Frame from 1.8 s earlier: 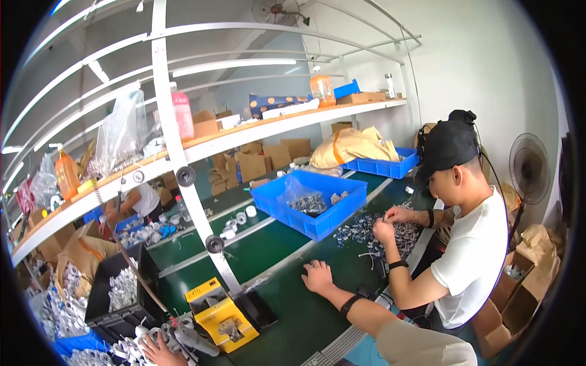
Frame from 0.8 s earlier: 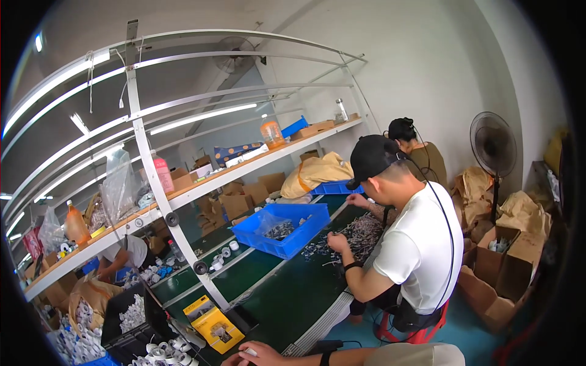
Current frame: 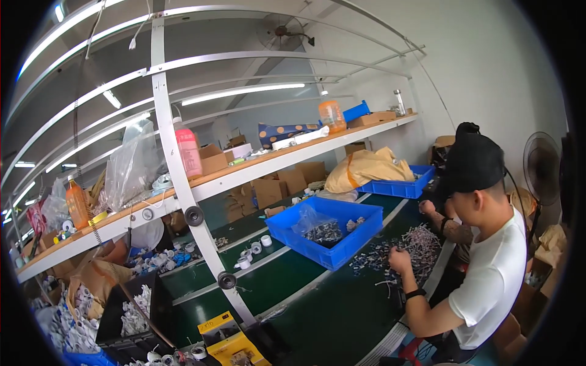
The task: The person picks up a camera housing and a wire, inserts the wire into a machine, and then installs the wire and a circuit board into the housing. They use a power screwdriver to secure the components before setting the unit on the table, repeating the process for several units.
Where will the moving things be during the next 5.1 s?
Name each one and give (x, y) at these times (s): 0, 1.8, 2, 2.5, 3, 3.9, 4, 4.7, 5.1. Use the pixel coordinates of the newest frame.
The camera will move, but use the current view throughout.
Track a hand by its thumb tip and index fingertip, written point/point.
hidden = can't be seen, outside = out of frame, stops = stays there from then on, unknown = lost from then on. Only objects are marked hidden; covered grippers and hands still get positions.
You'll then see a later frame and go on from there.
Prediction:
blue polka-dot paper bag: (287, 133) (292, 142) (293, 143) (264, 144) (262, 143) (266, 145) (257, 142) (240, 134) (238, 155)
left hand: outside (270, 337)/(275, 337) (273, 337)/(278, 336) (286, 346)/(289, 346) (295, 348)/(297, 348) (309, 361)/(308, 361) (308, 363)/(307, 363) outside outside
right hand: outside (313, 123)/(314, 127) (315, 126)/(315, 130) (295, 125)/(298, 128) (297, 117)/(305, 111) (299, 132)/(300, 133) (288, 124)/(289, 125) (231, 135)/(235, 138) (254, 153)/(242, 141)

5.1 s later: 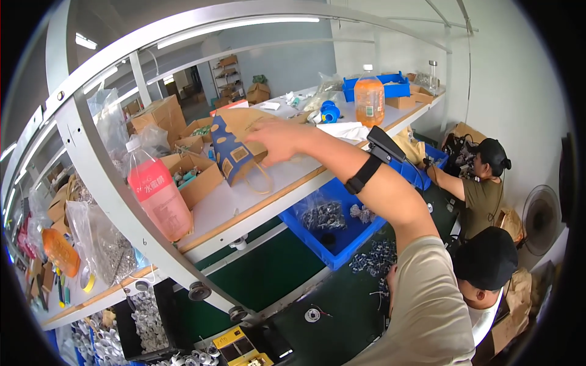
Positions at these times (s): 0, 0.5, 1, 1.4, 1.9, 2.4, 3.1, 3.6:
blue polka-dot paper bag: (238, 142) (232, 140) (220, 135) (207, 138) (206, 138) (210, 136) (212, 140) (225, 136)
right hand: (264, 162)/(245, 140) (256, 137)/(257, 136) (244, 143)/(247, 142) (242, 144)/(250, 145) (244, 135)/(245, 132) (236, 132)/(238, 129) (237, 165)/(216, 129) (255, 96)/(261, 94)

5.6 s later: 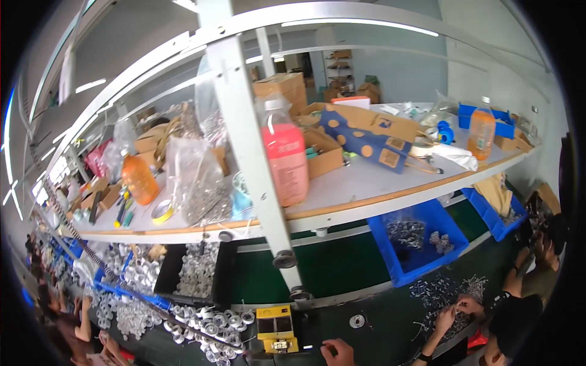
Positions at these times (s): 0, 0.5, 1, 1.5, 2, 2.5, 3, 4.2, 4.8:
round white camera housing: (357, 321) (357, 321) (337, 342) (318, 360) outside (296, 343) (284, 354) (282, 360) (286, 360)
right hand: (336, 348)/(336, 342) (407, 317)/(399, 314) (340, 362)/(334, 360) outside (303, 365)/outside (298, 354)/(299, 355) (290, 362)/(292, 360) (289, 365)/(285, 360) outside/(286, 362)

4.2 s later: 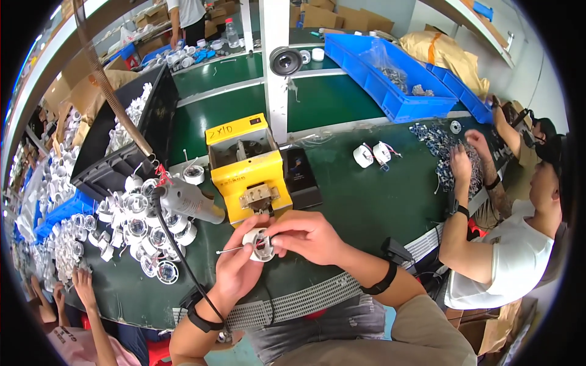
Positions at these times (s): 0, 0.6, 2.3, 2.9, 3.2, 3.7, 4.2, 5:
gray power screwdriver: (190, 201) (190, 201) (144, 203) (292, 166) (302, 151) (297, 152) (304, 188) (297, 198)
round white camera housing: (260, 244) (268, 245) (254, 232) (282, 236) (289, 235) stops
left hand: (250, 246)/(256, 215) (252, 246)/(261, 217) (262, 234)/(265, 218) (276, 237)/(279, 227) stops
right hand: (280, 242)/(271, 231) (274, 249)/(272, 238) (156, 222)/(164, 185) (256, 182)/(267, 155) (272, 158)/(278, 142) (270, 159)/(274, 146) (278, 201)/(283, 179) (271, 216)/(278, 196)

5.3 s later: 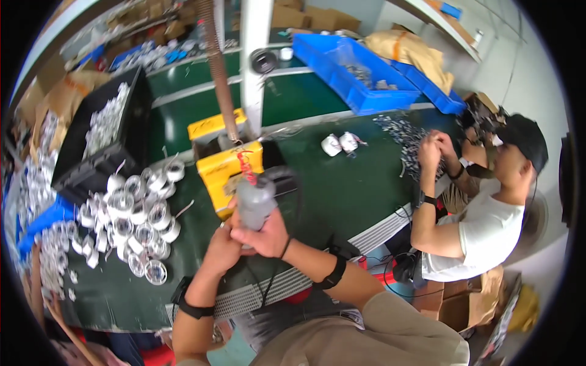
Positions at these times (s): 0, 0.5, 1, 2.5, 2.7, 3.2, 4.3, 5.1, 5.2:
gray power screwdriver: (255, 203) (185, 193) stops
round white camera housing: (331, 145) (329, 145) (268, 244) (268, 249) (269, 248) (273, 248) (272, 243) (263, 236) (268, 245)
left hand: (247, 231)/(249, 219) (168, 221)/(163, 215) (262, 249)/(266, 227) (260, 233)/(272, 230) (264, 234)/(276, 232) (252, 234)/(263, 229) (264, 246)/(275, 215) (270, 233)/(271, 219) (268, 231)/(271, 219)
right hand: (232, 235)/(231, 206) (324, 156)/(331, 146) (272, 260)/(280, 249) (283, 254)/(291, 256) (284, 254)/(291, 257) (283, 250)/(286, 242) (279, 249)/(278, 237) (247, 218)/(254, 184) (213, 219)/(222, 169)

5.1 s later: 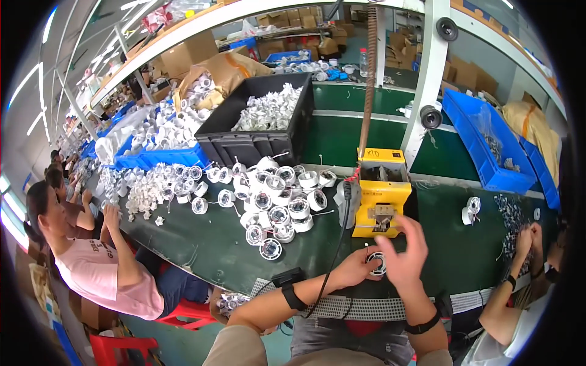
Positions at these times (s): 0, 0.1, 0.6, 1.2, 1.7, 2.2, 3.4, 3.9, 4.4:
gray power screwdriver: (348, 201) (348, 201) (435, 181) (427, 188) (424, 206) (409, 214) (384, 207) stops
round white camera housing: (469, 216) (469, 216) (469, 216) (469, 216) hidden hidden (461, 207) (430, 219) (382, 257)
left hand: (384, 263)/(390, 252) (383, 260)/(390, 252) (374, 255)/(380, 246) (375, 255)/(379, 246) (376, 253)/(380, 245) (376, 253)/(381, 247) (315, 223)/(307, 224) (366, 293)/(364, 288) (382, 266)/(389, 248)
right hand: (380, 241)/(398, 216) (353, 230)/(379, 194) (414, 187)/(424, 171) (413, 193)/(419, 180) (410, 217)/(416, 200) (399, 232)/(405, 214) (448, 217)/(454, 208) (426, 229)/(429, 214) (387, 270)/(403, 247)

